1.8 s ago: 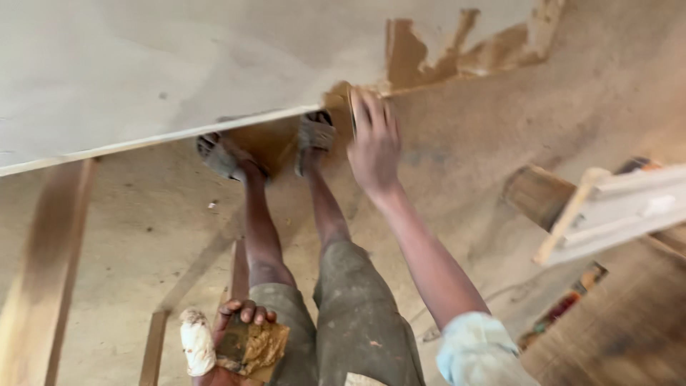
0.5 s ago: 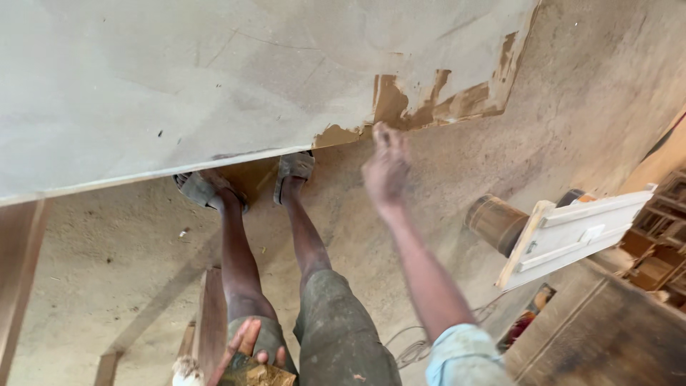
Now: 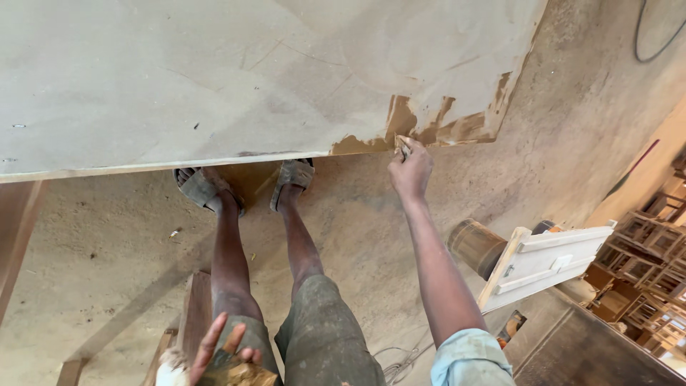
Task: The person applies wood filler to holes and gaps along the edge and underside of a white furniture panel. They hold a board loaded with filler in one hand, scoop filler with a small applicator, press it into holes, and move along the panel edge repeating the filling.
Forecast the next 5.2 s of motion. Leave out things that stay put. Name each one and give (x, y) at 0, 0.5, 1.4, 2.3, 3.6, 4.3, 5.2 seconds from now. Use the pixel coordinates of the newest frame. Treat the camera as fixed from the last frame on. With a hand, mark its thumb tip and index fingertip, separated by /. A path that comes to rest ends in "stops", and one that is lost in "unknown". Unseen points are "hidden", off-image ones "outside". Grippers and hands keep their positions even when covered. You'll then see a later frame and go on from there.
flat plate loaded with brown filler: (238, 374) (232, 379) outside outside outside (245, 365) (262, 360)
small metal filler applicator: (401, 148) (370, 154) (290, 176) (296, 206) (260, 161) (274, 196) (332, 111)
left hand: (199, 336)/(221, 303) (190, 340)/(221, 307) (178, 351)/(199, 315) outside/(239, 329) outside/(241, 355) (168, 376)/(206, 326) (197, 351)/(228, 311)
right hand: (400, 154)/(401, 137) (371, 164)/(369, 146) (300, 183)/(292, 166) (310, 213)/(291, 189) (273, 160)/(259, 141) (291, 191)/(263, 178) (343, 128)/(318, 99)

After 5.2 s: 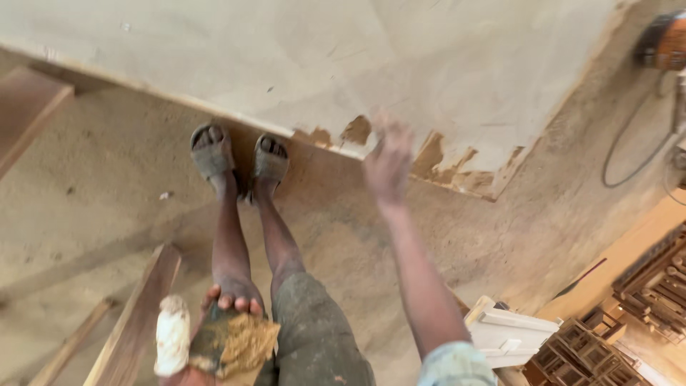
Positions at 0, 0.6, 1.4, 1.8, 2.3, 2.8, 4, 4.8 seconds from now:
flat plate loaded with brown filler: (236, 343) (225, 346) (196, 354) (177, 353) (187, 350) (234, 321) (171, 334) (131, 347)
small metal filler applicator: (376, 129) (369, 133) (327, 167) (312, 153) (316, 118) (326, 104) (288, 165) (345, 126)
left hand: (173, 314)/(218, 282) (149, 330)/(203, 296) (116, 335)/(174, 296) (91, 333)/(153, 303) (112, 328)/(165, 295) (158, 312)/(210, 275) (77, 319)/(148, 273) (46, 325)/(110, 282)
right hand: (380, 147)/(369, 115) (372, 146)/(364, 120) (338, 177)/(322, 154) (323, 169)/(313, 140) (328, 122)/(322, 97) (340, 106)/(326, 92) (297, 163)/(281, 139) (355, 138)/(338, 112)

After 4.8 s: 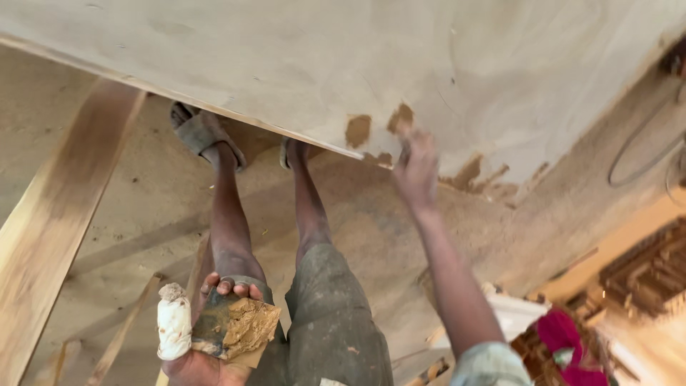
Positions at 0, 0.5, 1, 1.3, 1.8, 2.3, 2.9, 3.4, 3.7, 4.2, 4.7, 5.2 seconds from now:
flat plate loaded with brown filler: (237, 327) (244, 331) (193, 348) (195, 342) (230, 295) (231, 182) (254, 185) (260, 191) (250, 176) (225, 182) (161, 245) (105, 263)
small metal filler applicator: (403, 139) (405, 126) (348, 155) (313, 179) (316, 179) (309, 221) (337, 212) (322, 235) (333, 218) (303, 244) (303, 186) (270, 123)
left hand: (172, 308)/(216, 275) (173, 313)/(226, 279) (120, 312)/(179, 292) (118, 332)/(170, 280) (157, 259)/(211, 233) (148, 147)/(204, 124) (159, 146)/(217, 128) (171, 137)/(212, 125) (148, 121)/(210, 102) (114, 138)/(172, 121) (60, 224)/(115, 199) outside/(73, 208)
right hand: (411, 151)/(397, 127) (409, 143)/(406, 114) (356, 168)/(351, 138) (328, 189)/(318, 157) (325, 184)/(314, 162) (314, 223)/(298, 197) (329, 219)/(321, 199) (320, 252)/(311, 237) (337, 238)/(331, 217) (332, 261)/(298, 237) (340, 198)/(319, 172) (288, 142)/(268, 102)

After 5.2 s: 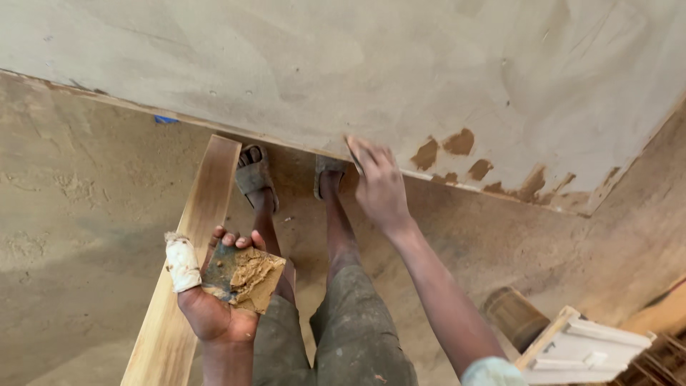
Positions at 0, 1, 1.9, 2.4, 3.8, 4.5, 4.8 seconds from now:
flat plate loaded with brown filler: (242, 277) (231, 297) (242, 295) (229, 301) (267, 309) (238, 313) (232, 313)
small metal filler applicator: (354, 155) (344, 167) (326, 187) (335, 215) (401, 222) (326, 182) (441, 204)
left hand: (177, 251)/(220, 234) (169, 270)/(212, 256) (192, 263)/(224, 252) (182, 267)/(214, 255) (234, 272)/(258, 266) (197, 271)/(228, 266) (189, 275)/(221, 269)
right hand: (368, 169)/(352, 139) (361, 181)/(343, 151) (348, 198)/(331, 172) (346, 222)/(350, 194) (404, 233)/(405, 208) (337, 201)/(335, 176) (432, 209)/(434, 189)

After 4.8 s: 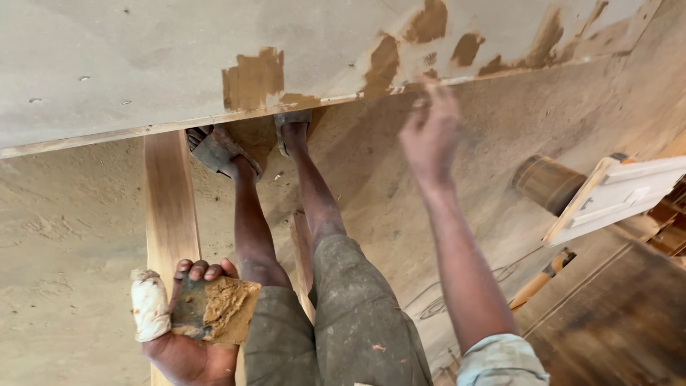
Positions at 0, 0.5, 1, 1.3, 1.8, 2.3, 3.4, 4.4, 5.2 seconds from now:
flat plate loaded with brown filler: (215, 309) (214, 302) (228, 309) (214, 307) (212, 313) (210, 319) (196, 321) (192, 339) (136, 364)
small metal filler applicator: (421, 96) (422, 110) (404, 98) (319, 118) (320, 149) (310, 129) (279, 124) (179, 137) (268, 120)
left hand: (145, 293)/(184, 270) (140, 287)/(184, 268) (168, 291)/(199, 267) (137, 291)/(181, 269) (140, 301)/(179, 274) (139, 306)/(175, 281) (114, 299)/(160, 278) (100, 329)/(144, 293) (70, 332)/(47, 339)
right hand: (413, 108)/(407, 80) (421, 122)/(416, 97) (404, 108)/(400, 91) (332, 133)/(322, 109) (326, 145)/(324, 126) (332, 135)/(318, 110) (303, 139)/(285, 108) (199, 155)/(186, 120) (301, 106)/(272, 94)

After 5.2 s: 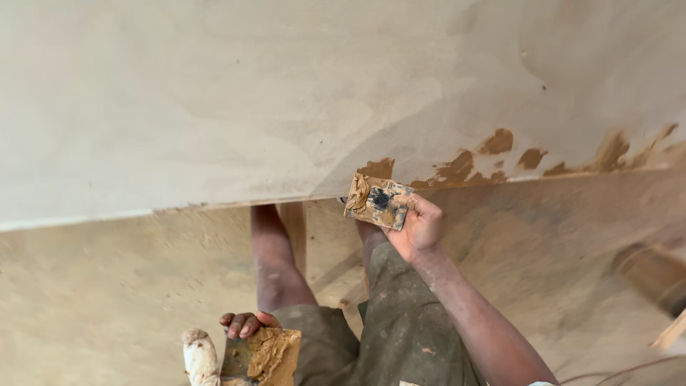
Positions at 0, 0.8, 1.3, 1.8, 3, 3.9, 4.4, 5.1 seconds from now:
flat plate loaded with brown filler: (262, 356) (45, 276) (92, 251) (85, 265) outside (28, 286) (35, 303) (42, 306)
small metal filler applicator: (377, 202) (343, 199) (410, 184) (332, 195) hidden (261, 210) (242, 209) (262, 199)
left hand: (229, 322)/(222, 322) (78, 208)/(75, 210) (98, 195)/(96, 199) (94, 215)/(97, 216) (17, 223)/(13, 228) (36, 225)/(49, 231) (33, 222)/(60, 244) (23, 230)/(60, 248)
right hand: (402, 195)/(382, 184) (336, 214)/(352, 197) (404, 202)/(421, 185) (337, 197)/(346, 188) (375, 203)/(377, 193) (266, 215)/(283, 201) (251, 219)/(260, 201) (261, 213)/(276, 196)

